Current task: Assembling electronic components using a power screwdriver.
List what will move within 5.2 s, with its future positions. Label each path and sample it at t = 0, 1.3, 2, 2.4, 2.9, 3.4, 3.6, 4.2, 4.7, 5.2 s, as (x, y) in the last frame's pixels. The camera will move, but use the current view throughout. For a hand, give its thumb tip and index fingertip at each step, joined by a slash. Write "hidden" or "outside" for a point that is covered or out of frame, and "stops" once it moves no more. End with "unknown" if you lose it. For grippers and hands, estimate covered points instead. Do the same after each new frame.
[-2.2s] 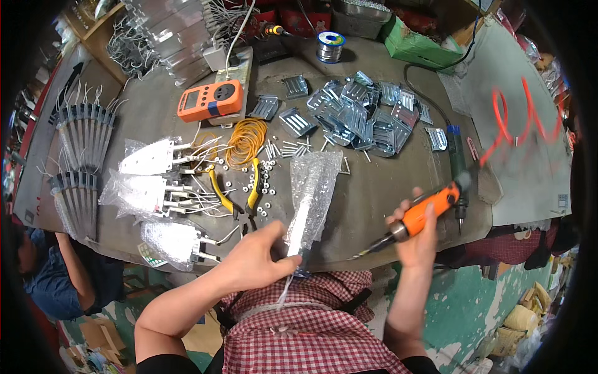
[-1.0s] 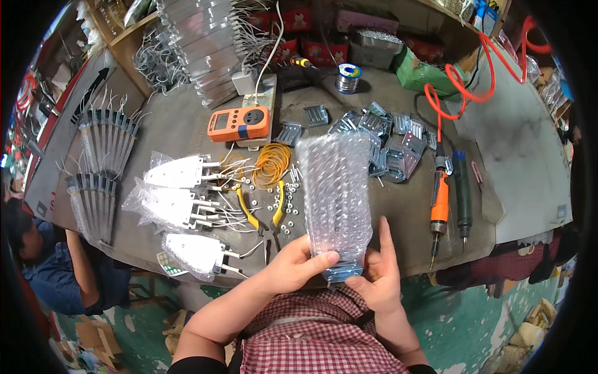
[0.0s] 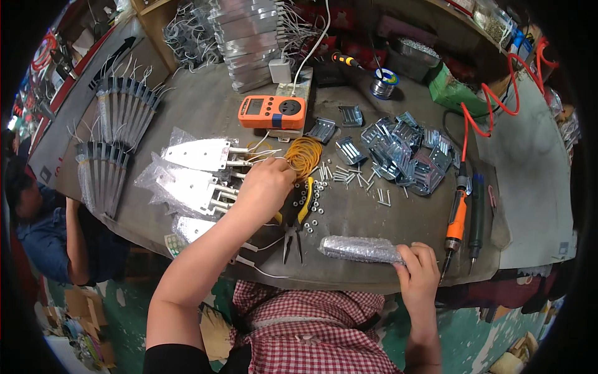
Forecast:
bubble-wrapped heating plate with brackets: (366, 251) (371, 195) (332, 276) (319, 289) (287, 307) (185, 182) (79, 179) stops
bubble-wrapped heating plate with wires: (194, 230) (194, 230) (194, 230) (194, 230) (194, 230) (194, 230) (194, 230) (194, 230) (214, 243) (200, 277)
yellow rubber band: hidden (362, 252) (384, 278) (362, 300) (258, 244) (182, 188) (80, 182) hidden hidden hidden
left hand: (288, 187)/(289, 180) (334, 300)/(357, 291) (256, 262)/(330, 254) (237, 256)/(329, 267) (310, 325)/(308, 306) (188, 211)/(161, 171) (98, 176)/(76, 181) (184, 203)/(188, 178) (219, 270)/(233, 231) (236, 305)/(196, 242)
right hand: (396, 267)/(403, 250) (384, 232)/(382, 215) (378, 294)/(382, 266) (367, 309)/(368, 283) (336, 316)/(334, 295) (402, 171)/(408, 158) (413, 172)/(420, 168) (385, 226)/(378, 215) (362, 243)/(358, 231) (268, 293)/(257, 255)

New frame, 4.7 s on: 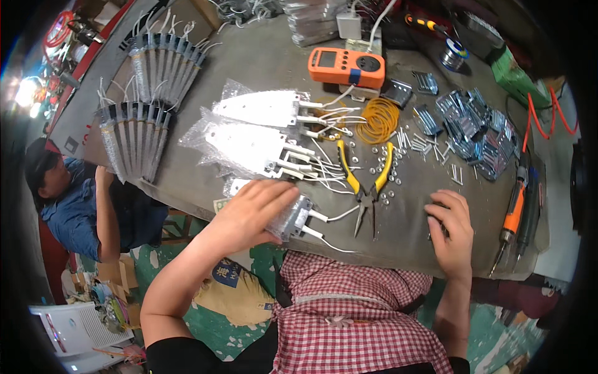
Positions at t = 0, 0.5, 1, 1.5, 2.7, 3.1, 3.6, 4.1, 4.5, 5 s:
bubble-wrapped heating plate with wires: (276, 210) (263, 253) (356, 246) (398, 278) (401, 242) (404, 240) (405, 238) (434, 234) (478, 220) (443, 252)
ribbed metal bracket: (437, 227) (447, 223) (449, 216) (434, 246) (421, 205) (422, 205) (424, 198) (446, 183) hidden hidden
ribbed metal bracket: (427, 120) (427, 120) (427, 120) (427, 120) (427, 120) (427, 120) (427, 120) (427, 120) (431, 124) (440, 208)
silver screw: hidden hidden hidden hidden hidden hidden (423, 207) (433, 194) hidden hidden
left hand: (276, 241)/(299, 197) (300, 285)/(261, 211) (364, 259)/(378, 228) (418, 265)/(422, 255) (404, 225)/(407, 218) (404, 222)/(410, 218) (407, 210)/(415, 208) (435, 214)/(431, 197) (432, 129)/(426, 108) (433, 197)/(445, 183)
right hand: (433, 221)/(433, 208) (338, 271)/(336, 229) (419, 233)/(432, 226) (428, 237)/(442, 234) (429, 229)/(436, 223) (442, 193)/(446, 185) (434, 209)/(436, 200) (420, 239)/(446, 198) (485, 224)/(489, 186) (451, 259)/(440, 211)

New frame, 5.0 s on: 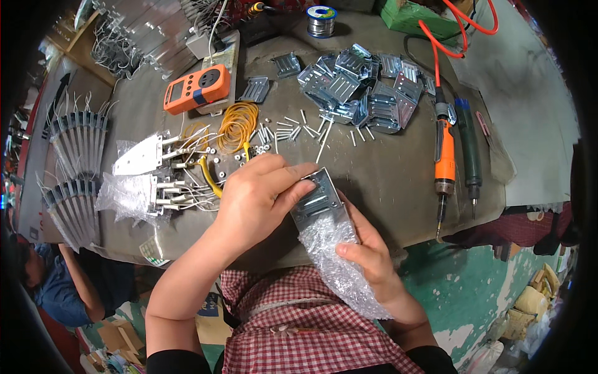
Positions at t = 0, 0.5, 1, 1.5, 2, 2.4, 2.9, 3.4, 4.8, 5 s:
orange power screwdriver: (445, 156) (445, 156) (444, 155) (427, 215) (422, 224) (425, 227) (430, 227) (427, 228) (421, 225) (418, 225)
bubble-wrapped heating plate with wires: (335, 241) (326, 254) (311, 270) (311, 266) stops
ribbed metal bracket: (316, 194) (316, 204) (313, 223) stops
left hand: (302, 185)/(310, 166) (311, 207)/(309, 183) (309, 235)/(305, 233) (310, 236)/(306, 232) (255, 177)/(259, 163) (255, 181)/(263, 171) (265, 187)/(268, 180) (295, 244)/(295, 234) (303, 243)/(301, 237) (304, 241)/(301, 232)
right hand: (345, 246)/(328, 194) (331, 266)/(333, 209) (433, 176)/(450, 149) (436, 218)/(426, 180) (436, 228)/(427, 197) (442, 232)/(435, 201) (446, 230)/(441, 201) (445, 230)/(439, 201) (435, 228)/(431, 197) (436, 224)/(429, 194)

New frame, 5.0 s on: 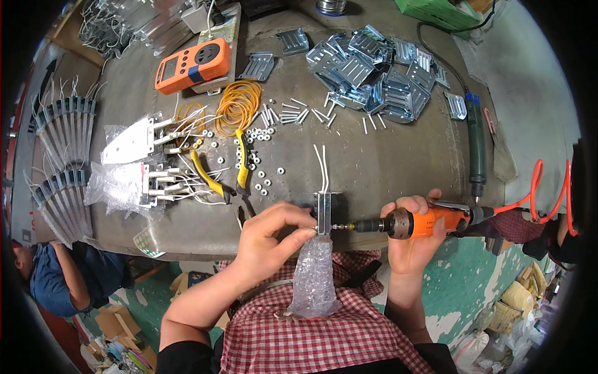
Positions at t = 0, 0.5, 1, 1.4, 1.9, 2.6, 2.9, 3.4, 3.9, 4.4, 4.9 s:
orange power screwdriver: (429, 223) (423, 213) (424, 207) (418, 209) (431, 221) (422, 215) stops
bubble-wrapped heating plate with wires: (316, 257) (318, 256) (314, 255) (308, 252) (319, 175) (321, 179) (321, 177) (317, 176) stops
ribbed metal bracket: (328, 213) (326, 214) (319, 212) (312, 206) (339, 235) (327, 237) (321, 237) stops
ribbed metal bracket: (320, 213) (317, 214) (309, 212) (297, 209) (328, 236) (316, 237) (312, 236) stops
left hand: (310, 233)/(308, 223) (328, 247)/(304, 230) (323, 257)/(294, 231) (314, 257)/(289, 230) (303, 228)/(307, 214) (298, 226)/(306, 205) (293, 224)/(303, 205) (297, 225)/(302, 215) (291, 225)/(293, 216) (291, 227)/(292, 214) (295, 225)/(299, 216)
right hand: (445, 223)/(439, 190) (435, 216)/(429, 193) (439, 209)/(430, 183) (433, 213)/(426, 183) (446, 220)/(443, 192) (442, 213)/(434, 185) unknown

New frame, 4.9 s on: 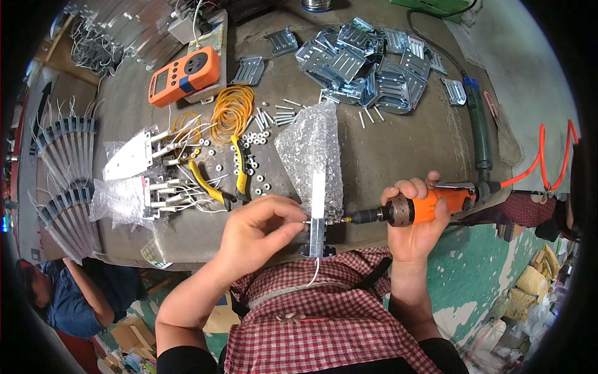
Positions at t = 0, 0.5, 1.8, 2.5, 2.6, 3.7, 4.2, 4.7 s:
orange power screwdriver: (428, 206) (429, 209) (423, 200) (452, 125) stops
bubble-wrapped heating plate with wires: (315, 175) (319, 170) (306, 172) (284, 139) (290, 141) (334, 124) (248, 119) (310, 96)
yellow rubber band: hidden hidden hidden hidden hidden (231, 108) (271, 125) (327, 151)
left hand: (298, 227)/(301, 218) (301, 230)/(302, 222) (326, 250)/(299, 232) (266, 194)/(247, 123) (268, 179)/(264, 130) (228, 116)/(223, 106) (219, 210)/(214, 147) (191, 278)/(261, 168)
right hand: (446, 205)/(435, 173) (444, 208)/(431, 185) (441, 190)/(427, 168) (323, 237)/(356, 165) (321, 246)/(356, 167) (365, 160)/(356, 135) (288, 144)/(297, 117) (361, 141)/(354, 119)

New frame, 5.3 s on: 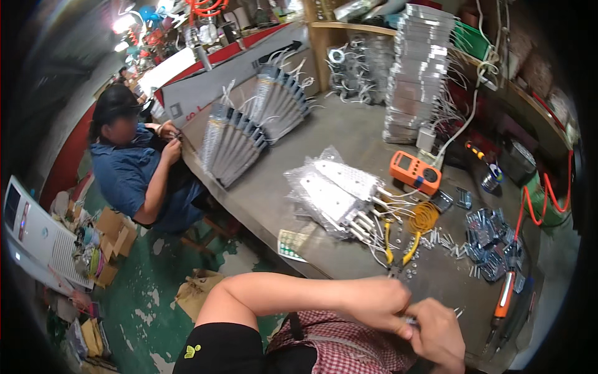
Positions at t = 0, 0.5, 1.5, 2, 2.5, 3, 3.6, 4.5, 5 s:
bubble-wrapped heating plate with wires: (409, 323) (211, 125) (219, 130) stops
bubble-wrapped heating plate with wires: (323, 199) (323, 199) (320, 197) (370, 281) (424, 324) (413, 324) (415, 308) (417, 303) (416, 309)
ribbed metal bracket: hidden hidden hidden (479, 240) (462, 299) (455, 307) (436, 279) (438, 270) (441, 278)
yellow rubber band: (319, 187) (212, 129) hidden hidden hidden hidden hidden hidden hidden
left hand: (395, 332)/(402, 307) (237, 136)/(211, 128) (321, 229)/(344, 197) (366, 317)/(371, 252) (414, 332)/(442, 292) (428, 310)/(430, 312) (424, 281)/(428, 296) (425, 277)/(430, 282) (426, 290)/(434, 283)
right hand: (405, 330)/(413, 312) (410, 266)/(414, 236) (451, 274)/(454, 263) (475, 264)/(477, 259) (412, 334)/(427, 312) (455, 307)/(462, 307) (469, 267)/(474, 259) (471, 272)/(476, 265) (436, 294)/(443, 287)

